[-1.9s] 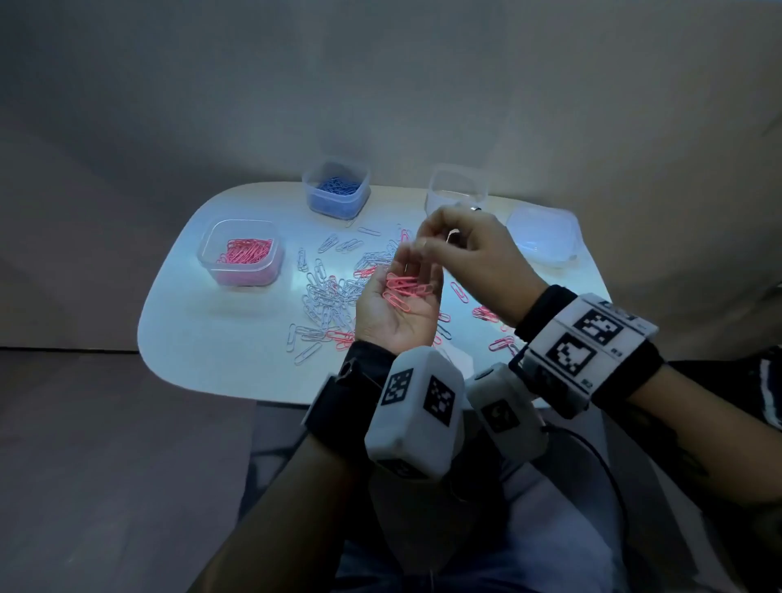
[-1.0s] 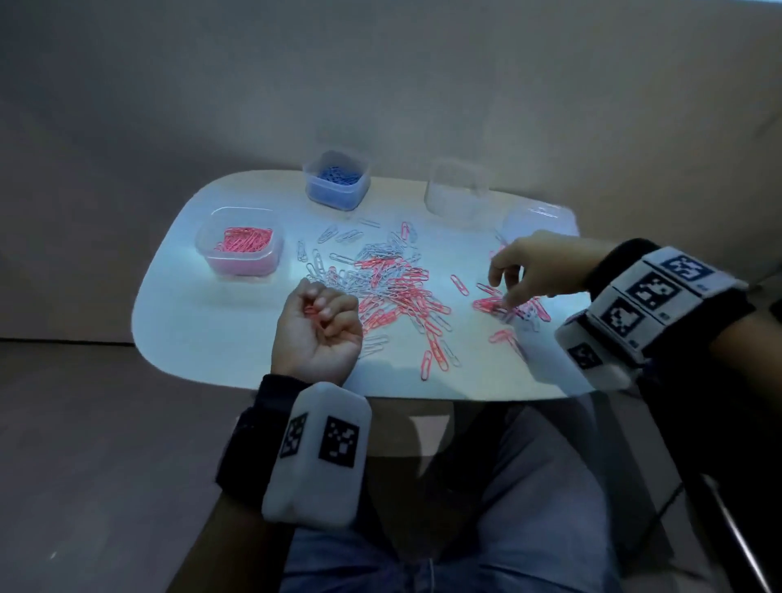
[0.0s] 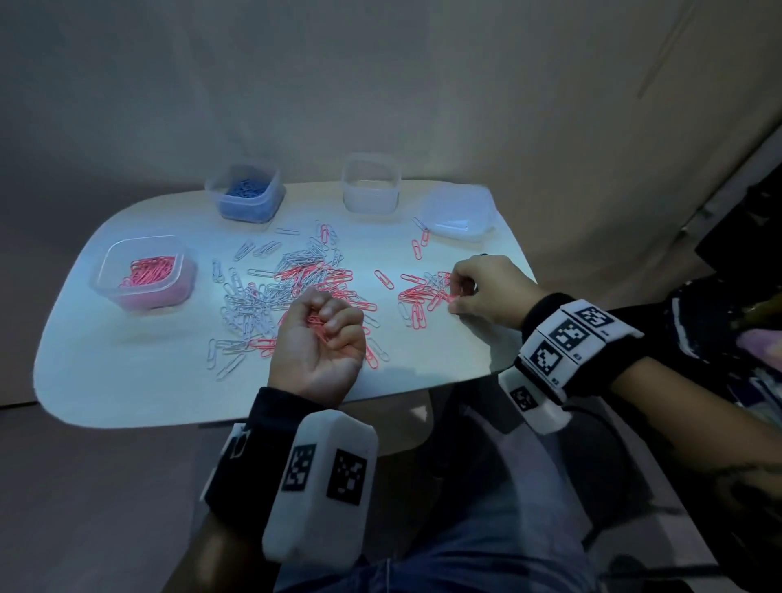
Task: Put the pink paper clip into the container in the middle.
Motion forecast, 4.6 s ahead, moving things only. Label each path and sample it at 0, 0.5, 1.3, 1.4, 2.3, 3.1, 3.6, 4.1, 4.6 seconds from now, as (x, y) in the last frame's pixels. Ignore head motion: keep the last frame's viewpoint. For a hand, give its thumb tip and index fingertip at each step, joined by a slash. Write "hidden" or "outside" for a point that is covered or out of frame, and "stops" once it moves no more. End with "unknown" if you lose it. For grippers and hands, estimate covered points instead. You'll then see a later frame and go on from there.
bunch of pink paper clips: (315, 323) (305, 322) (295, 323) (292, 324) (200, 348) (214, 347) (211, 351) (215, 349) (276, 340)
left hand: (321, 288)/(314, 309) (315, 288)/(303, 308) (302, 280)/(292, 307) (304, 281)/(289, 307) (209, 306)/(196, 328) (217, 311)/(207, 333) (224, 311)/(208, 333) (225, 311)/(210, 333) (291, 305)/(271, 324)
right hand: (447, 307)/(452, 297) (447, 273)/(467, 276) (431, 280)/(430, 271) (431, 273)/(433, 264) (331, 206)/(331, 211) (391, 248)/(388, 251) (387, 254)/(386, 251) (372, 204)/(376, 204) (432, 248)/(429, 241)

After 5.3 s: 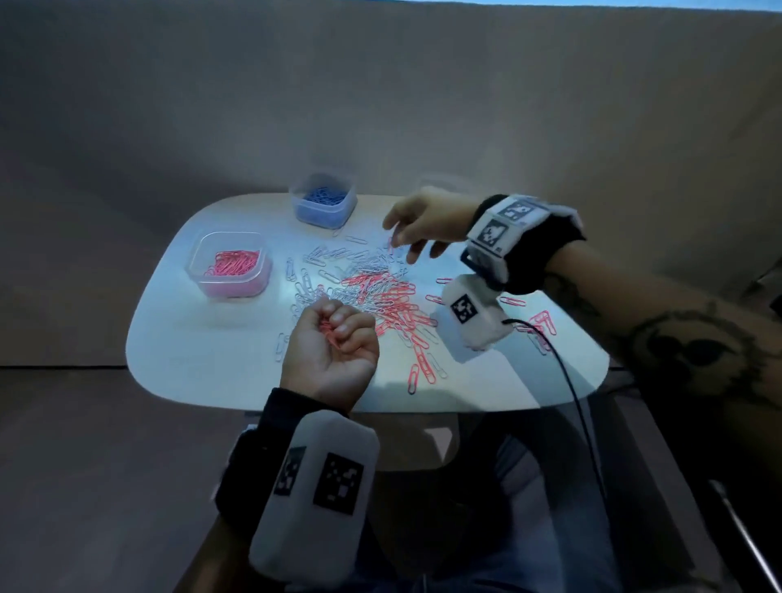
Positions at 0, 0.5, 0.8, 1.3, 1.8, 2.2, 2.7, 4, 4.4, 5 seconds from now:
bunch of pink paper clips: (328, 331) (355, 324) (359, 327) (370, 332) (388, 325) (397, 314) (420, 297) (426, 318) (419, 312) (413, 309)
left hand: (339, 296)/(326, 317) (372, 298)/(354, 314) (373, 299)/(358, 314) (380, 297)/(368, 318) (381, 288)/(393, 288) (388, 283)/(413, 270) (416, 266)/(441, 253) (430, 286)/(451, 275) (408, 281)/(437, 267) (410, 281)/(426, 277)
right hand: (399, 240)/(385, 233) (472, 337)/(459, 288) (475, 334)/(466, 300) (464, 321)/(464, 305) (462, 310)/(465, 302) (454, 271)/(460, 263) (510, 259)/(512, 256) (513, 321)/(530, 325) (441, 274)/(444, 275) (423, 312)/(426, 309)

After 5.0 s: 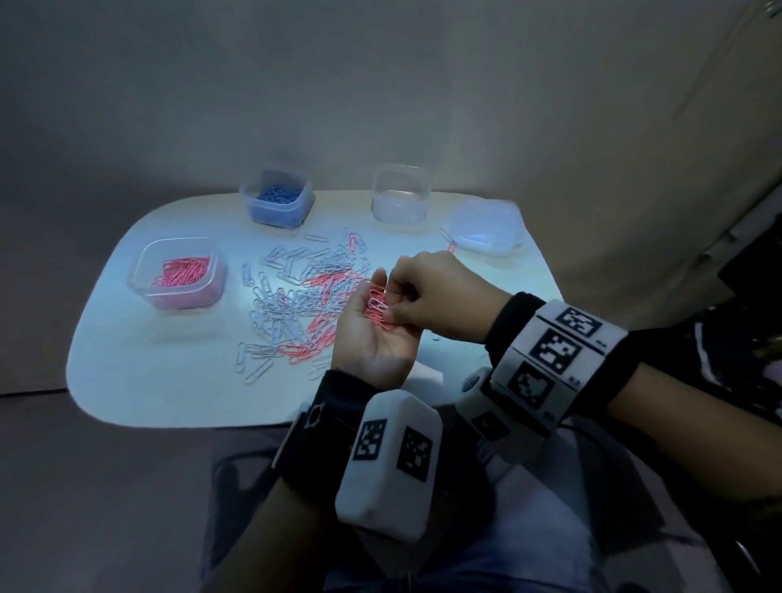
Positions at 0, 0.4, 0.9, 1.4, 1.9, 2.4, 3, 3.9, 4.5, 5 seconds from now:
bunch of pink paper clips: (378, 306) (291, 343) (138, 222) hidden hidden hidden hidden hidden hidden hidden
bunch of pink paper clips: hidden hidden hidden hidden hidden hidden hidden (340, 294) (329, 287) (249, 338)
left hand: (373, 277)/(388, 272) (303, 310)/(288, 319) (150, 194)/(144, 211) (213, 261)/(206, 266) (348, 313)/(342, 282) (332, 303)/(333, 292) (339, 293)/(343, 293) (330, 261)/(360, 248) (307, 265)/(319, 274) (234, 308)/(236, 291)
right hand: (387, 309)/(391, 305) (322, 269)/(333, 271) (203, 288)/(187, 270) (310, 233)/(309, 232) (376, 330)/(368, 273) (362, 306)/(357, 274) (369, 299)/(369, 288) (334, 264)/(334, 272) (328, 300)/(335, 313) (308, 265)/(308, 268)

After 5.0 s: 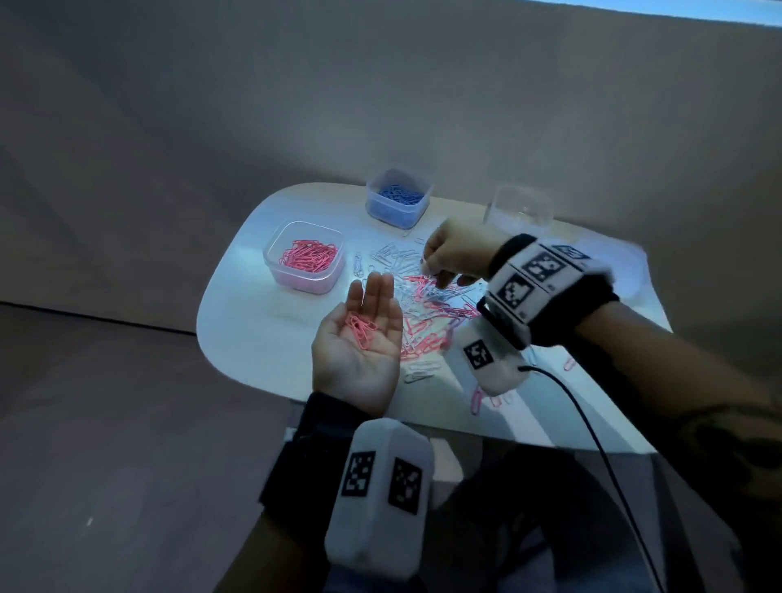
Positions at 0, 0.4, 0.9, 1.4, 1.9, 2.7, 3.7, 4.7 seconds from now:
bunch of pink paper clips: (360, 329) (359, 331) (359, 328) (363, 328) (408, 309) (361, 332) stops
left hand: (350, 297)/(362, 282) (349, 300)/(362, 281) (348, 298)/(362, 279) (354, 298)/(370, 279) (389, 277)/(426, 260) (346, 299)/(366, 284) stops
right hand: (423, 270)/(426, 273) (426, 280)/(417, 268) (421, 291)/(421, 274) (428, 279)/(434, 275) (418, 281)/(409, 289) (422, 286)/(424, 282) (430, 288)/(429, 292) (430, 296)/(425, 294)

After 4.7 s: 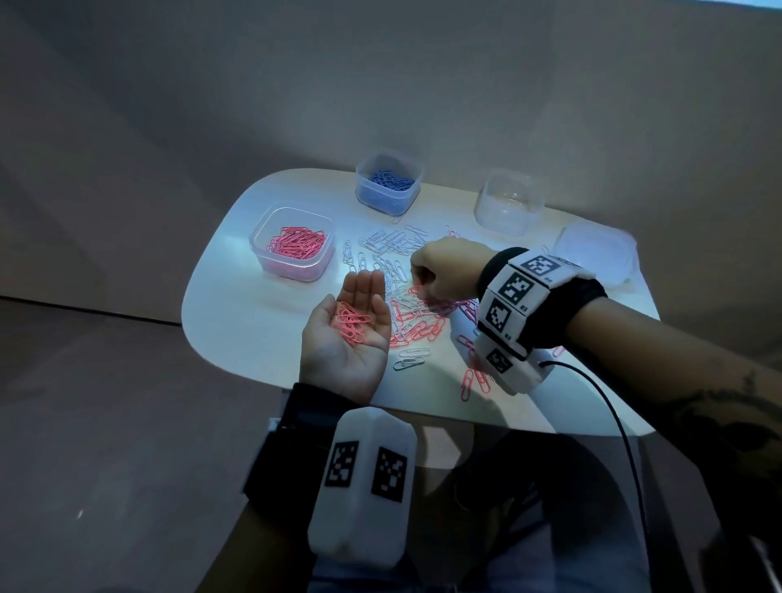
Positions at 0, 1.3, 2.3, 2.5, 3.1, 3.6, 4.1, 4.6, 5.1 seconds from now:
bunch of pink paper clips: (351, 323) (369, 314) (401, 313) (404, 308) (373, 323) (367, 319) (379, 321) (381, 317) (419, 308)
left hand: (336, 291)/(356, 275) (363, 276)/(373, 275) (387, 277)/(416, 263) (390, 275)/(426, 259) (381, 289)/(371, 302) (377, 289)/(360, 298) (388, 292)/(374, 302) (395, 286)/(382, 291) (412, 276)/(449, 259)
right hand: (420, 284)/(415, 282) (445, 285)/(432, 251) (417, 278)/(422, 283) (420, 275)/(417, 287) (471, 227)/(462, 227) (464, 236)/(454, 240) (463, 255)/(472, 259) (454, 254)/(475, 249) (435, 279)/(433, 280)

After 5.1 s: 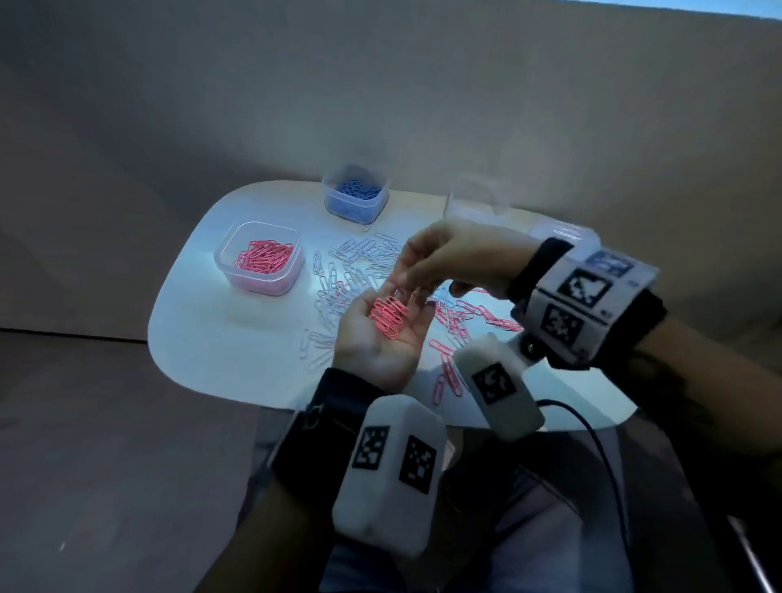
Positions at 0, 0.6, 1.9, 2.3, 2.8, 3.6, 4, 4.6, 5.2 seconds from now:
bunch of pink paper clips: (389, 315) (377, 323) (448, 251) (427, 252) (463, 281) (452, 296) (438, 291) (448, 291) (461, 293)
small cluster of pink paper clips: hidden hidden (550, 333) (550, 333) (550, 333) (529, 319) (524, 310) (520, 308) (519, 306)
left hand: (381, 284)/(414, 265) (371, 291)/(385, 281) (435, 217)/(480, 199) (427, 217)/(443, 208) (474, 256)/(476, 259) (472, 272)/(467, 266) (455, 265)/(449, 264) (463, 263)/(454, 262) (477, 268)/(473, 265)
right hand: (401, 286)/(398, 287) (447, 326)/(484, 300) (462, 215)/(460, 203) (533, 284)/(530, 274) (536, 355)/(538, 303) (520, 313)/(528, 318) (520, 314)/(526, 309) (528, 308)/(523, 304) (520, 305)/(520, 299)

